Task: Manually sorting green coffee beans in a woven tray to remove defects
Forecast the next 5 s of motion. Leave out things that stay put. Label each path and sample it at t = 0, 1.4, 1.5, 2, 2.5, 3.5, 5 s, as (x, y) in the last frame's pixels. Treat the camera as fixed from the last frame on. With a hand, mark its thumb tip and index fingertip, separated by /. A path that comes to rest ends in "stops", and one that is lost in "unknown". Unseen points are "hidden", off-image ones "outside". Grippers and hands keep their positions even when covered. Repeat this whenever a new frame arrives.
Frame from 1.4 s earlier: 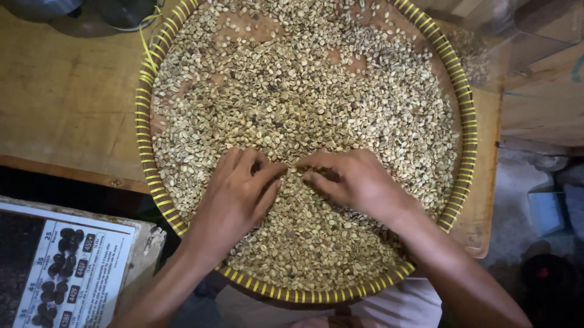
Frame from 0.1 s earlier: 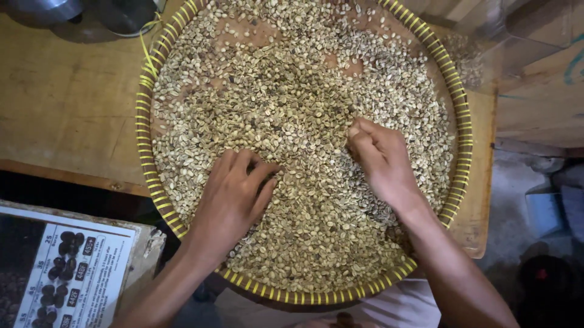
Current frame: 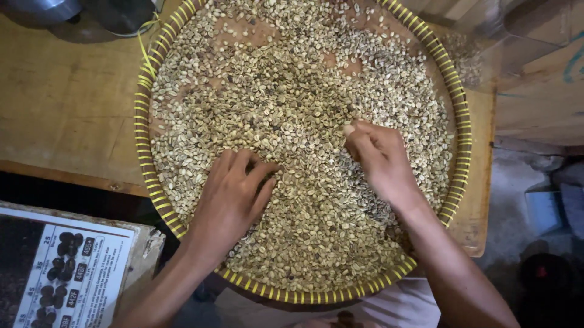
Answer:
left hand: (272, 183)/(276, 173) (270, 185)/(278, 172) (271, 186)/(281, 173) (275, 191)/(284, 170) (308, 221)/(312, 209) (282, 191)/(285, 170) (286, 183)/(291, 162)
right hand: (353, 133)/(350, 159) (323, 160)/(337, 172) (334, 144)/(343, 147) (333, 157)/(317, 157) (331, 161)/(308, 141) (297, 181)/(289, 174) (417, 86)/(415, 79)

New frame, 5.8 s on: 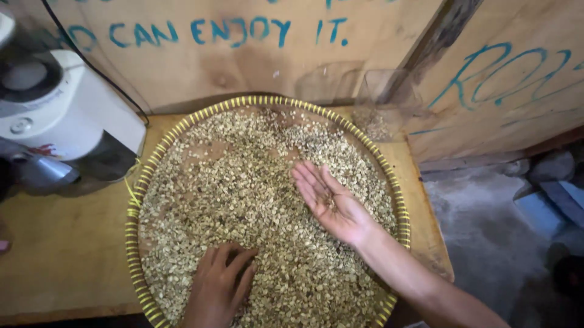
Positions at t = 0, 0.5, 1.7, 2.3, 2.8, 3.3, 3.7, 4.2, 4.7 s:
handful of defective coffee beans: (327, 200) (392, 138) (428, 54) hidden hidden hidden hidden hidden hidden
left hand: (255, 267)/(257, 248) (254, 268)/(255, 251) (255, 266)/(254, 250) (254, 272)/(254, 253) (262, 280)/(256, 270) (228, 262)/(228, 258) (238, 269)/(232, 262) (220, 261)/(217, 253) (217, 262)/(217, 249)
right hand: (327, 164)/(305, 162) (385, 114)/(403, 129) (453, 14)/(430, 40) (429, 33)/(405, 42) (288, 225)/(280, 225) (259, 292)/(254, 291) (267, 229)/(257, 230) (250, 240)/(228, 228) (268, 217)/(258, 237)

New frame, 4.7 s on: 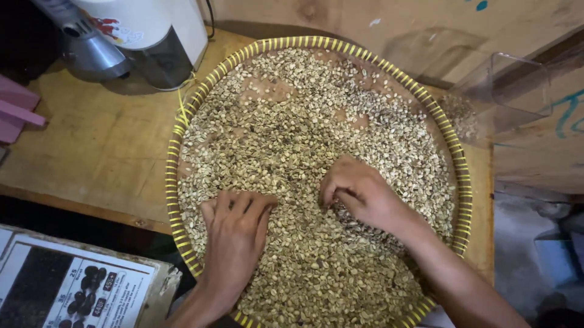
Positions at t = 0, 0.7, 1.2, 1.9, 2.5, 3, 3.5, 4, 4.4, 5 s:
left hand: (272, 214)/(277, 201) (281, 218)/(279, 205) (287, 223)/(277, 216) (283, 220)/(279, 208) (284, 220)/(283, 194) (299, 231)/(298, 201) (294, 232)/(289, 221) stops
right hand: (340, 185)/(328, 204) (325, 191)/(312, 184) (315, 197)/(313, 196) (325, 187)/(317, 179) (340, 208)/(290, 186) (346, 180)/(335, 192) (306, 208)/(301, 196) (299, 208)/(298, 201) (302, 209)/(307, 201) (302, 210)/(308, 211)

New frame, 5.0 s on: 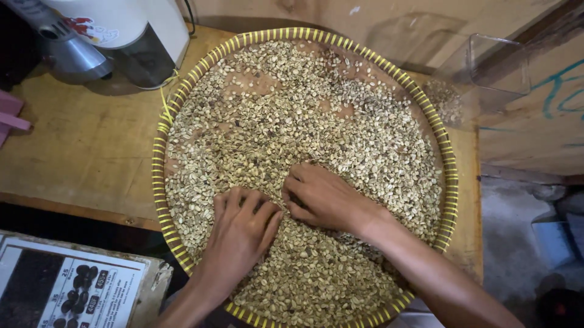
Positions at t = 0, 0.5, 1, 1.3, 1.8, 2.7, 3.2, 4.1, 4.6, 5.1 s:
left hand: (280, 220)/(275, 211) (279, 221)/(286, 200) (300, 238)/(301, 220) (282, 219)/(282, 205) (281, 221)/(289, 200) (298, 236)/(298, 222) (289, 223)/(287, 210) (297, 234)/(303, 213) (285, 221)/(288, 209) (300, 234)/(292, 230)
right hand: (287, 200)/(294, 202) (318, 171)/(308, 164) (327, 162)/(325, 156) (303, 207)/(297, 210) (331, 158)/(318, 152) (337, 139)/(327, 133) (309, 161)/(309, 169) (333, 151)/(332, 148) (330, 229)/(322, 233) (344, 155)/(338, 151)

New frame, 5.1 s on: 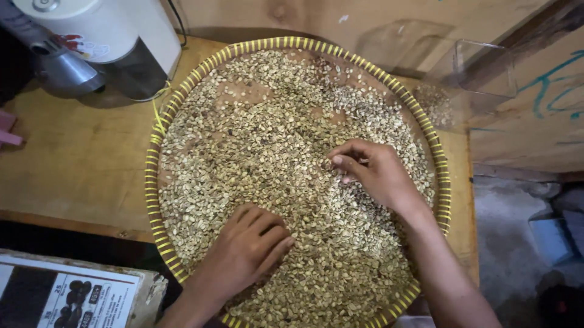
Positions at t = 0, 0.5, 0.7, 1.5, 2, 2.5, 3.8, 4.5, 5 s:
left hand: (294, 243)/(285, 239) (292, 239)/(286, 233) (291, 241)/(287, 233) (278, 228)/(279, 202) (277, 228)/(279, 202) (275, 229)/(279, 200) (275, 228)/(275, 208) stops
right hand: (335, 163)/(330, 158) (347, 150)/(338, 147) (355, 143)/(345, 147) (311, 177)/(315, 178) (337, 149)/(326, 132) (320, 205)/(298, 213) (297, 199)/(287, 194) (299, 195)/(293, 192) (310, 189)/(306, 195)

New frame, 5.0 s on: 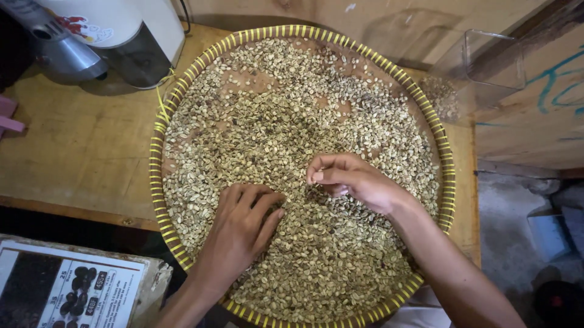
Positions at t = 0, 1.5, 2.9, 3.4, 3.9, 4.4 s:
left hand: (282, 216)/(282, 198) (288, 223)/(291, 212) (250, 198)/(250, 165) (301, 259)/(324, 236) (245, 201)/(255, 175) (277, 224)/(288, 198)
right hand: (316, 178)/(312, 184) (336, 158)/(321, 152) (319, 183)/(299, 193) (329, 162)/(309, 167) (302, 202)/(291, 205) (317, 184)/(293, 178)

